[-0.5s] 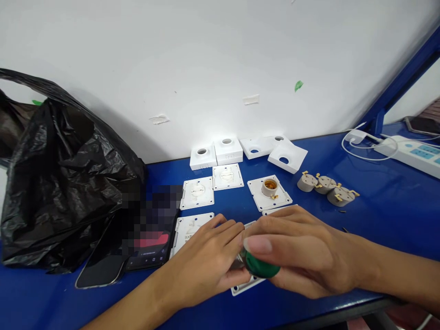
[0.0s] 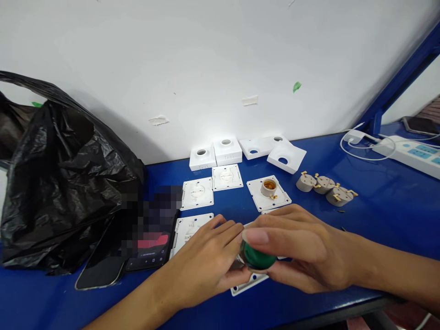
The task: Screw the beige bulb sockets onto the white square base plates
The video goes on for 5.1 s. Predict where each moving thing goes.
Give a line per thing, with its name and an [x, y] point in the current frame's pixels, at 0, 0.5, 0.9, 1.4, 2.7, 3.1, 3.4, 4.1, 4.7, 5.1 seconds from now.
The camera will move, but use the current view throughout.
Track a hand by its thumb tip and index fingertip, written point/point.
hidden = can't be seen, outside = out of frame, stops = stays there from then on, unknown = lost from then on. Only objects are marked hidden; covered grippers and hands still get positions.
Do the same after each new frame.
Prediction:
green and black screwdriver: [257, 253] [258, 252] [257, 250] [256, 248] [254, 247] [254, 245] [253, 242] [252, 239] [252, 237] [253, 233]
white base plate with bulb socket: [247, 273] [247, 274] [247, 273] [247, 272] [251, 270] [252, 269] [254, 266] stops
left hand: [253, 262]/[249, 250] [255, 264]/[252, 245] [259, 265]/[249, 248] [263, 265]/[249, 253] [262, 264]/[251, 252] [259, 266]/[252, 252] stops
right hand: [260, 267]/[232, 247] [258, 271]/[230, 245] [259, 270]/[235, 226] [258, 266]/[228, 231] [257, 263]/[225, 232] [253, 262]/[225, 232] [252, 266]/[230, 229] [253, 266]/[232, 218] [254, 264]/[234, 211] [253, 259]/[241, 206]

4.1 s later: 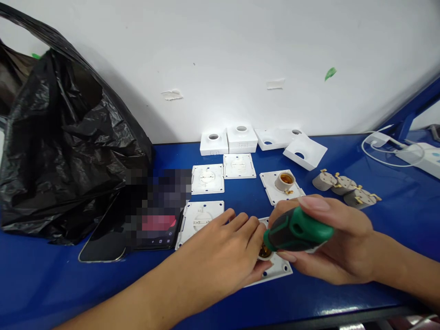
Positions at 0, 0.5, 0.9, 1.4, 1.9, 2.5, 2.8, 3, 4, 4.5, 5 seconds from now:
green and black screwdriver: [294, 231] [292, 229] [292, 224] [294, 222] [287, 209] [293, 217] [309, 246] [352, 182] [402, 129] [359, 148] [350, 166]
white base plate with bulb socket: [267, 258] [266, 257] [265, 256] [263, 255] [261, 260] [270, 262] [274, 256] [291, 253] [351, 237] [336, 213] [336, 213]
right hand: [281, 260]/[290, 202] [280, 258]/[293, 195] [277, 252]/[300, 190] [279, 251]/[311, 201] [278, 237]/[285, 174] [280, 249]/[304, 184] unknown

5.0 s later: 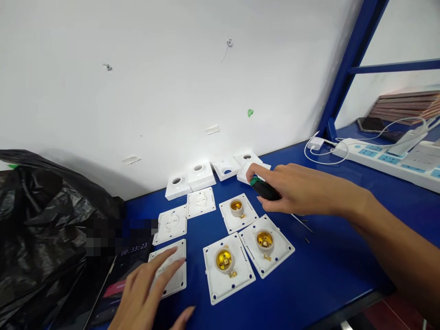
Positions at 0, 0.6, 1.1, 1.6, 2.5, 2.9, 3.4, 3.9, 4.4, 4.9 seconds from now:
green and black screwdriver: [267, 191] [268, 211] [265, 206] [265, 202] [260, 197] [271, 190] [270, 195] [265, 183] [256, 200] [256, 206]
white base plate with bulb socket: [228, 267] [228, 267] [228, 267] [228, 267] [209, 208] [202, 221] stops
white square base plate: [201, 203] [201, 203] [198, 199] [227, 277] [214, 231] [223, 250] [224, 248] [234, 267] stops
left hand: [186, 298]/[187, 260] [203, 263]/[203, 229] [196, 216]/[196, 218] [215, 303]/[227, 297] [218, 248]/[218, 219] [223, 265]/[231, 236] [222, 264]/[231, 237] [231, 291]/[239, 253] [231, 295]/[236, 255] [231, 296]/[236, 255]
right hand: [261, 199]/[255, 189] [268, 214]/[255, 204] [267, 213]/[256, 205] [260, 209]/[248, 200] [254, 205]/[245, 197] [266, 200]/[261, 192] [266, 204]/[261, 196] [247, 187]/[247, 170] [243, 211]/[241, 198] [243, 216]/[241, 205]

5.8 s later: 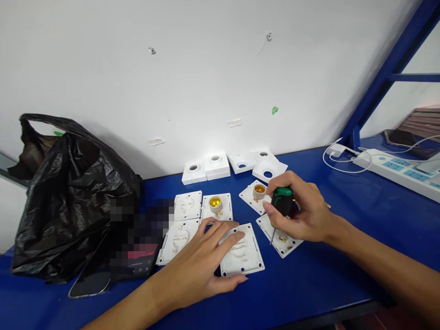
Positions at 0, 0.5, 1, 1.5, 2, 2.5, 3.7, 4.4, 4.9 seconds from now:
green and black screwdriver: [281, 204] [277, 207] [278, 201] [268, 204] [268, 205] [281, 197] [274, 202] [296, 168] hidden
left hand: [243, 278]/[248, 238] [240, 275]/[246, 239] [243, 277]/[247, 241] [243, 277]/[247, 241] [243, 278]/[247, 241] [242, 275]/[245, 238] [232, 249]/[238, 235] [264, 254]/[268, 249] [326, 220]/[333, 211]
right hand: [262, 205]/[269, 198] [264, 208]/[260, 202] [263, 200]/[270, 187] [253, 205]/[261, 194] [254, 207]/[260, 196] [264, 193]/[274, 187] [255, 201]/[262, 196] [281, 154]/[285, 154] unknown

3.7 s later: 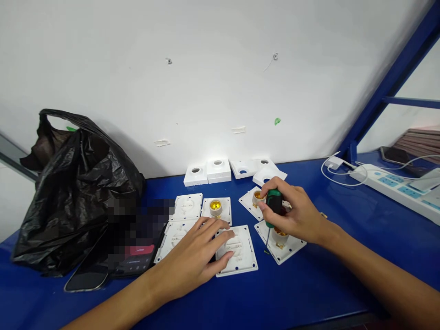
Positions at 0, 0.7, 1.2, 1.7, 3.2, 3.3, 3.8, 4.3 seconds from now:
green and black screwdriver: [274, 207] [296, 177] hidden hidden [290, 195] [291, 195] [288, 197] [287, 197]
beige bulb socket: [317, 217] [317, 217] [319, 214] [322, 211] [236, 245] [236, 245] [233, 247] [228, 249]
left hand: [231, 252]/[237, 238] [262, 258]/[266, 253] [323, 230]/[330, 221] [301, 223]/[334, 223] [241, 257]/[236, 243] [242, 258]/[235, 243] [245, 263]/[236, 241] [241, 252]/[225, 248]
right hand: [256, 206]/[263, 201] [283, 163]/[286, 163] unknown

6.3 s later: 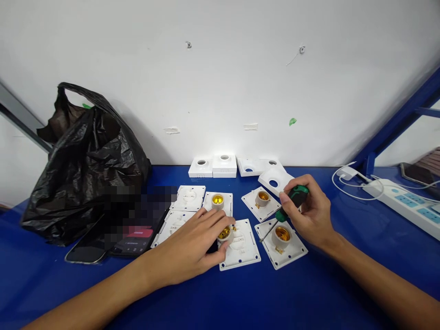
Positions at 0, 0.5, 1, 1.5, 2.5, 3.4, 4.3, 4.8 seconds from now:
green and black screwdriver: [290, 204] [288, 206] [288, 205] [288, 206] [287, 207] [282, 210] [282, 215] [282, 219]
beige bulb socket: [224, 234] [231, 246] [232, 247] [230, 251] [232, 245] [233, 249] stops
left hand: [226, 242]/[237, 231] [239, 261]/[237, 242] [236, 261]/[240, 244] [236, 266]/[239, 248] [239, 258]/[236, 245] [237, 263]/[238, 247] stops
right hand: [278, 195]/[285, 196] [275, 197]/[284, 197] [275, 197]/[283, 198] [274, 199]/[282, 198] [273, 200]/[281, 199] [267, 206]/[274, 202] [266, 213]/[272, 204] [268, 219]/[274, 210]

